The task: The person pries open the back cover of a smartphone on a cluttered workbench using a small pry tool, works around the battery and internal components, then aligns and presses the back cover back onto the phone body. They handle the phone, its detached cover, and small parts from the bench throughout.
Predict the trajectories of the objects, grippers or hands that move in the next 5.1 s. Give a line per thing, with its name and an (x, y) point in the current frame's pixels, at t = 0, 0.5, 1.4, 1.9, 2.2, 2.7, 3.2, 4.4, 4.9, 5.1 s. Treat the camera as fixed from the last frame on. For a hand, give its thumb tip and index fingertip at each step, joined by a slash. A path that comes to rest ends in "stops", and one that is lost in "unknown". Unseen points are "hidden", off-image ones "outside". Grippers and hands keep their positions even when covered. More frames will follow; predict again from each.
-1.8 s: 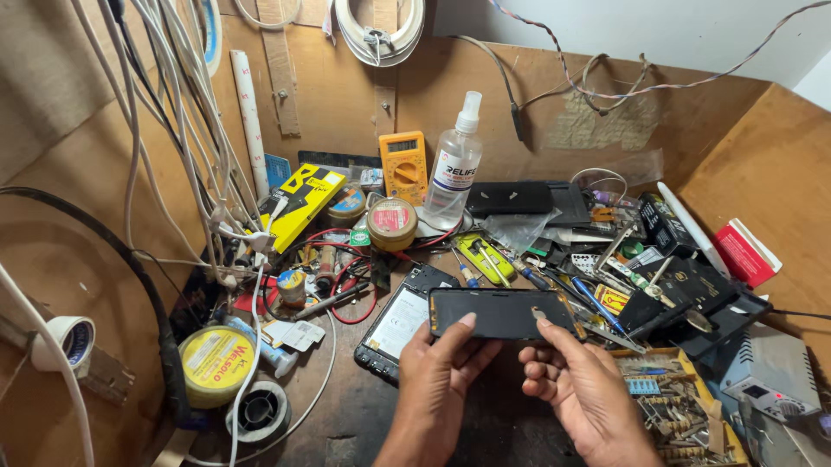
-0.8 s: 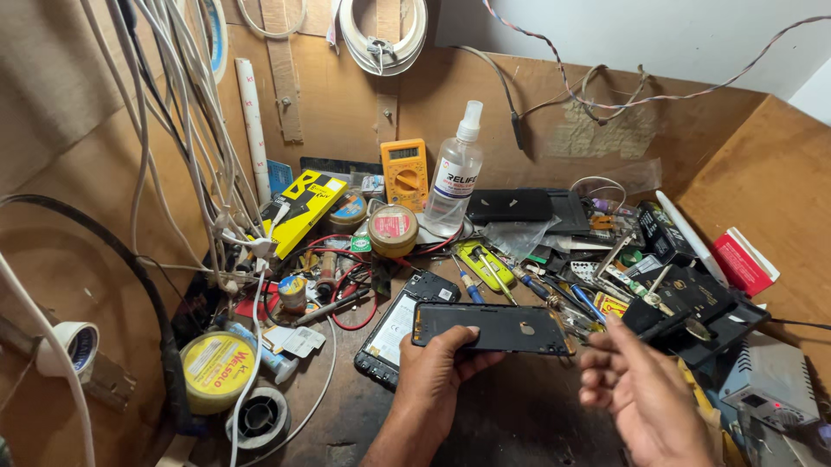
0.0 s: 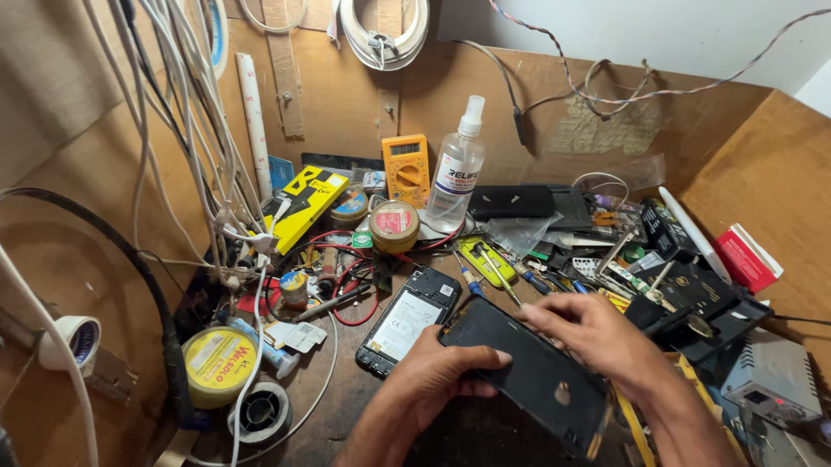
black phone back cover: (530, 372) (523, 375) (507, 310) (507, 318) (507, 323) (517, 333) (524, 338) (530, 351) stops
small fingerprint sensor with flex cable: (562, 393) (540, 402) (481, 321) (475, 326) (480, 330) (489, 337) (495, 342) (502, 352) stops
left hand: (504, 358)/(499, 340) (497, 325)/(493, 335) (456, 321)/(459, 304) (462, 327)/(460, 296) (467, 332)/(465, 299) (474, 337)/(474, 305) (482, 339)/(481, 315) (490, 352)/(489, 322) stops
right hand: (527, 312)/(523, 326) (513, 293)/(511, 305) (576, 304)/(567, 309) (588, 306)/(599, 304) (531, 341)/(537, 338) (526, 360)/(539, 350) (536, 331)/(541, 336) (525, 333)/(521, 328) (526, 344)/(526, 335) (529, 346)/(528, 336)

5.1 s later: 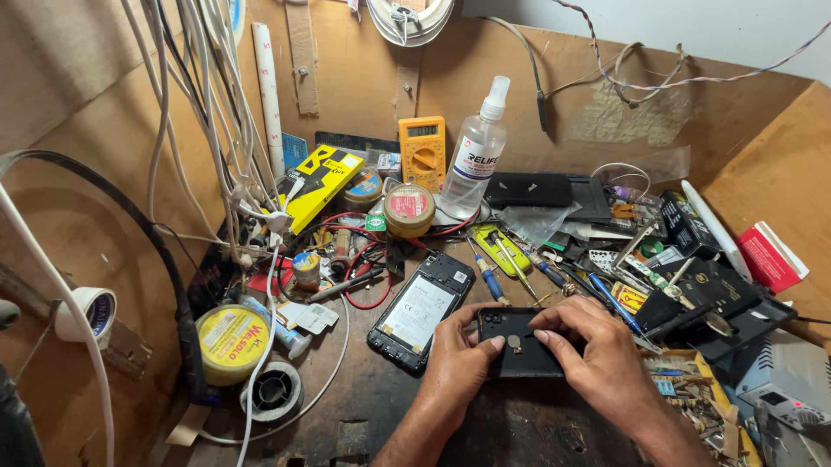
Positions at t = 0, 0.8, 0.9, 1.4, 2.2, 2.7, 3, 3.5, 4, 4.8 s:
left hand: (502, 341)/(501, 309) (502, 346)/(497, 315) (501, 346)/(498, 315) (500, 346)/(497, 316) (503, 340)/(500, 322) (505, 336)/(488, 322) (504, 337)/(487, 322) (500, 321)/(490, 321) (503, 325)/(482, 319) (507, 334)/(482, 323)
right hand: (542, 336)/(541, 327) (521, 355)/(531, 345) (521, 356)/(531, 346) (519, 356)/(531, 345) (562, 319)/(577, 300) (559, 312)/(573, 315) (560, 316)/(571, 319) (558, 317)/(569, 321) (558, 318)/(569, 308) (532, 337)/(533, 333)

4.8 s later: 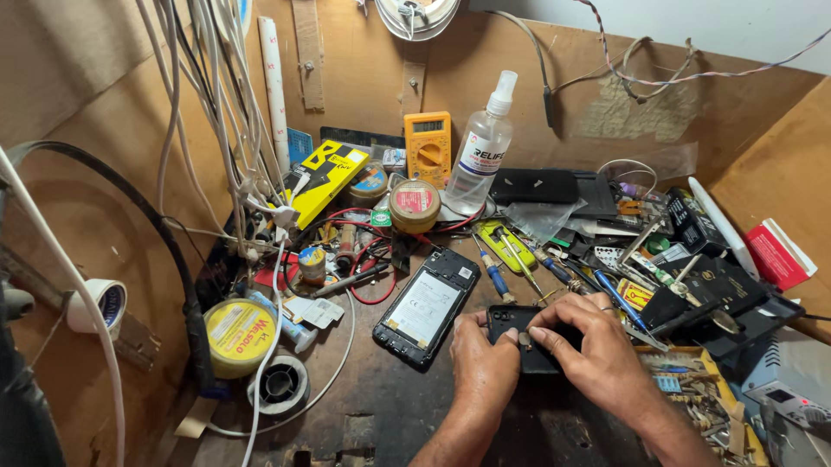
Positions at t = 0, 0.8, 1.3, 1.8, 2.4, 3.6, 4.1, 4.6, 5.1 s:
black phone back cover: (551, 341) (547, 343) (550, 343) (547, 343) (548, 346) (540, 362) stops
small fingerprint sensor with flex cable: (525, 339) (522, 339) (524, 339) (534, 330) (546, 318) (534, 306) (509, 287) (455, 261) (455, 284)
left hand: (512, 331)/(487, 320) (511, 330)/(496, 319) (513, 330)/(490, 318) (510, 330)/(490, 319) (501, 331)/(484, 318) (524, 305)/(531, 285) (504, 282)/(511, 270) (450, 254)/(452, 254) (444, 269)/(446, 270)
right hand: (538, 333)/(539, 329) (530, 336)/(533, 333) (530, 336)/(533, 338) (525, 338)/(529, 342) (552, 318)/(548, 319) (553, 302)/(539, 310) (519, 287)/(499, 293) (498, 271)/(486, 277) (469, 277)/(463, 282)

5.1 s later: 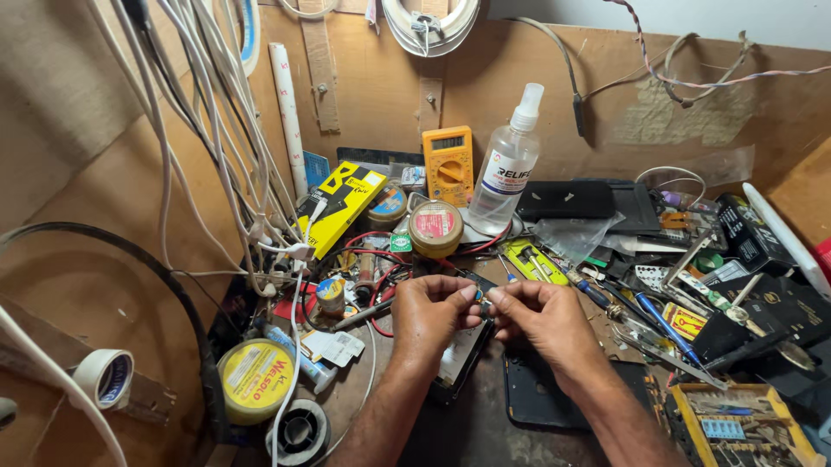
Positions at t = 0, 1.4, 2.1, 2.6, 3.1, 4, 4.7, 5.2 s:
left hand: (470, 286)/(473, 287) (473, 291)/(457, 299) (472, 296)/(450, 295) (471, 295)/(448, 292) stops
right hand: (497, 295)/(491, 299) (513, 287)/(511, 288) (517, 292)/(521, 292) (490, 299)/(497, 304) (489, 301)/(498, 305) (488, 300)/(500, 304) (490, 299)/(500, 303) (499, 297)/(503, 301)

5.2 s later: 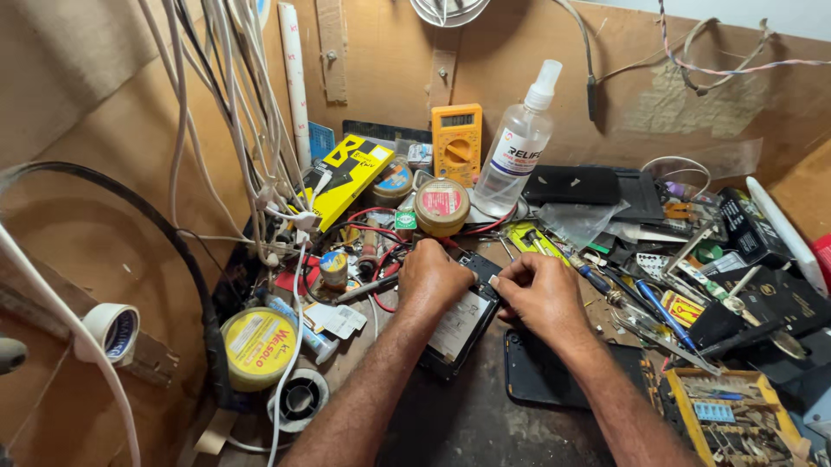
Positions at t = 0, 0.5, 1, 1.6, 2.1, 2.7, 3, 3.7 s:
right hand: (497, 279)/(501, 284) (494, 283)/(500, 285) (491, 281)/(499, 286) (489, 283)/(499, 288) (493, 282)/(499, 286) (510, 283)/(514, 277) (554, 263)/(559, 260) (661, 305)/(668, 299)

